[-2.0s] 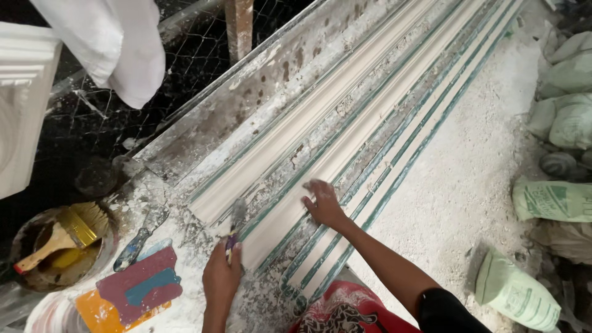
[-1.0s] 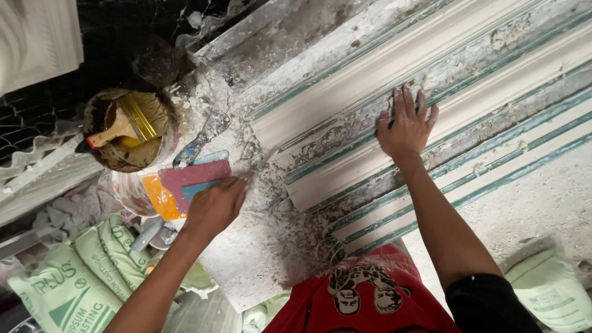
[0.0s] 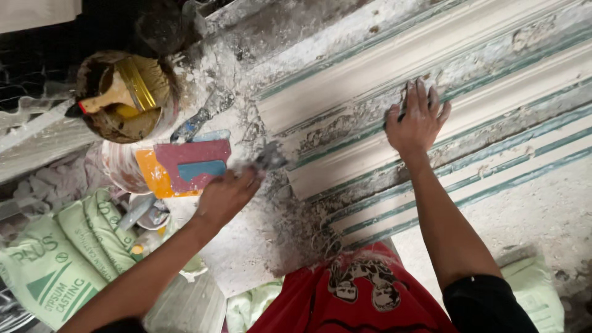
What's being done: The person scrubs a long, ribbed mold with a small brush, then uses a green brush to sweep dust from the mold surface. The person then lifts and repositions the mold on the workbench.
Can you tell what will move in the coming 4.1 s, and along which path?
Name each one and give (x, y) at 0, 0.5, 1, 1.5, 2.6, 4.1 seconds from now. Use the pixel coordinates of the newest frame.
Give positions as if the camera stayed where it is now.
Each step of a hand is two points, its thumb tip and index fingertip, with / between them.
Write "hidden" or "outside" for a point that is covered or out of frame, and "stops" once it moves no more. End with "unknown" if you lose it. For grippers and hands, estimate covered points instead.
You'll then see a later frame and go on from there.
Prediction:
purple-handled putty knife: (263, 162) (335, 123) (294, 129) (305, 118) (350, 82) (356, 76)
left hand: (255, 180)/(267, 166) (305, 147)/(319, 135) (290, 144)/(296, 128) (306, 132)/(308, 115) (343, 86)/(339, 88) (350, 83)/(341, 82)
right hand: (395, 107)/(411, 83) (398, 104)/(410, 81) (413, 90)/(423, 70) (415, 88)/(428, 70) (413, 87)/(425, 69) (440, 88)/(452, 63)

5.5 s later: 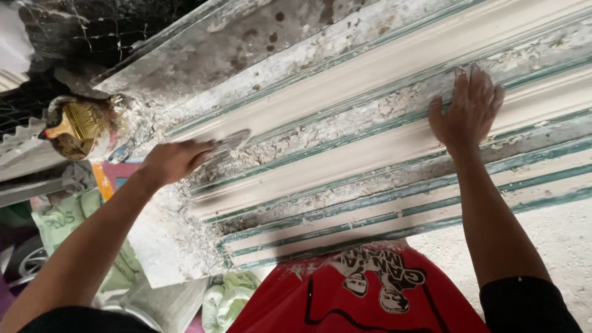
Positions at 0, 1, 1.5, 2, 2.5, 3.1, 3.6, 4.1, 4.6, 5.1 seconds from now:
purple-handled putty knife: (225, 144) (391, 74) (503, 32) (341, 111) (371, 99) (524, 44) (535, 30) (525, 21) outside outside
left hand: (211, 155)/(219, 143) (374, 88)/(380, 73) (491, 41)/(502, 31) (328, 126)/(339, 108) (349, 117)/(352, 101) (502, 75)/(501, 72) (507, 55)/(525, 31) (501, 35)/(503, 27) outside outside
right hand: (440, 98)/(461, 77) (423, 103)/(439, 81) outside outside outside outside outside outside outside outside

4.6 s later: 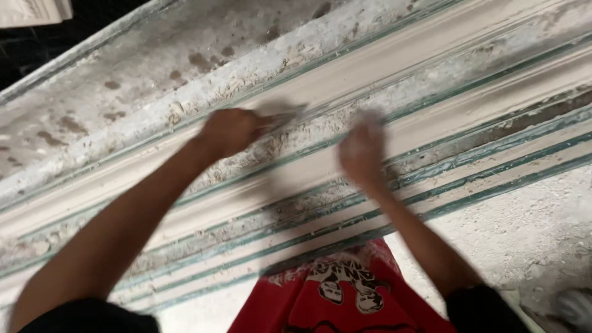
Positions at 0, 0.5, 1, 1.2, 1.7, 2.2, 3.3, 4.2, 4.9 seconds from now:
purple-handled putty knife: (279, 117) (346, 84) (352, 88) (466, 37) (268, 136) (472, 47) (503, 34) (456, 41) (508, 21)
left hand: (262, 134)/(270, 126) (324, 97)/(329, 95) (330, 99)/(334, 93) (436, 50)/(439, 52) (237, 156)/(252, 135) (431, 74)/(436, 68) (479, 55)/(478, 46) (443, 53)/(442, 50) (469, 55)/(475, 47)
right hand: (345, 133)/(354, 114) (401, 95)/(417, 74) (406, 91)/(421, 70) (408, 95)/(424, 72) (407, 99)/(418, 76) (396, 101)/(411, 83) (575, 11)/outside (574, 16)/outside outside

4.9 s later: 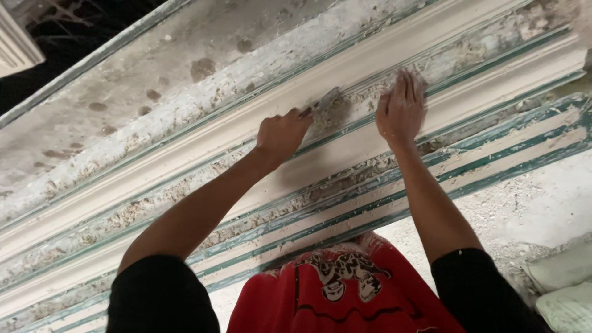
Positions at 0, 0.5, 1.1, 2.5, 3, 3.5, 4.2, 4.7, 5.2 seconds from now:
purple-handled putty knife: (320, 104) (386, 76) (538, 7) outside outside outside outside outside outside
left hand: (290, 133)/(298, 124) (372, 106)/(373, 97) (529, 33)/(526, 19) outside outside outside outside outside outside
right hand: (388, 87)/(399, 67) (404, 100)/(404, 87) (437, 100)/(442, 90) (150, 272)/(160, 267) (56, 304)/(61, 297) (19, 299)/(40, 293) (8, 300)/(19, 296) (39, 294)/(49, 291) (56, 285)/(64, 293)

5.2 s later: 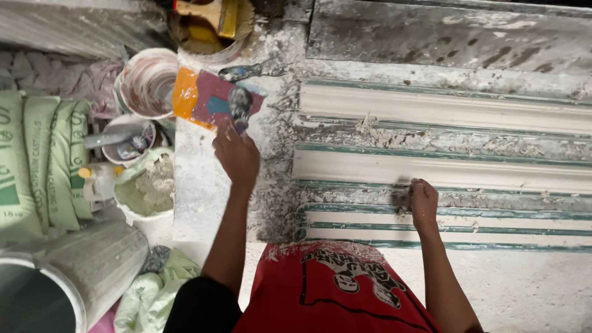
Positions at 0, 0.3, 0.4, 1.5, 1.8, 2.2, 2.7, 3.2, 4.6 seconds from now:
purple-handled putty knife: (239, 113) (233, 127) stops
green hand brush: hidden hidden hidden hidden hidden (245, 141) (314, 115) (334, 118) (454, 94)
left hand: (250, 134)/(233, 117) (302, 127)/(293, 123) (306, 111)/(290, 107) unknown
right hand: (414, 177)/(410, 190) (424, 171)/(417, 170) (430, 160)/(423, 161) unknown

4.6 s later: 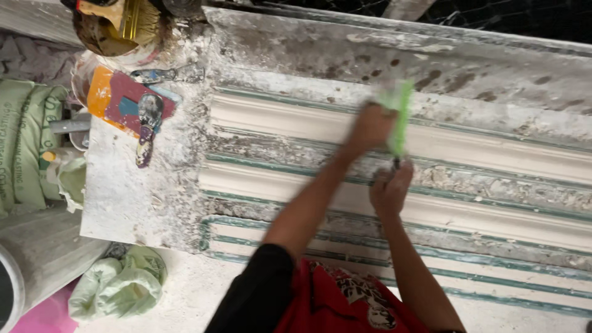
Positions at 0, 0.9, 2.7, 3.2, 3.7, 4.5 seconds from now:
green hand brush: (396, 116) (329, 82) (374, 172) (363, 185) (185, 212) (192, 224)
left hand: (390, 111)/(385, 98) (333, 86)/(312, 66) (364, 181)/(352, 155) (354, 203)/(352, 176) (172, 225)/(177, 205) (195, 232)/(196, 207)
right hand: (388, 167)/(406, 155) (524, 135)/(531, 122) (470, 187)/(474, 176) (409, 210)/(414, 194) (373, 244)/(383, 226) (330, 240)/(334, 221)

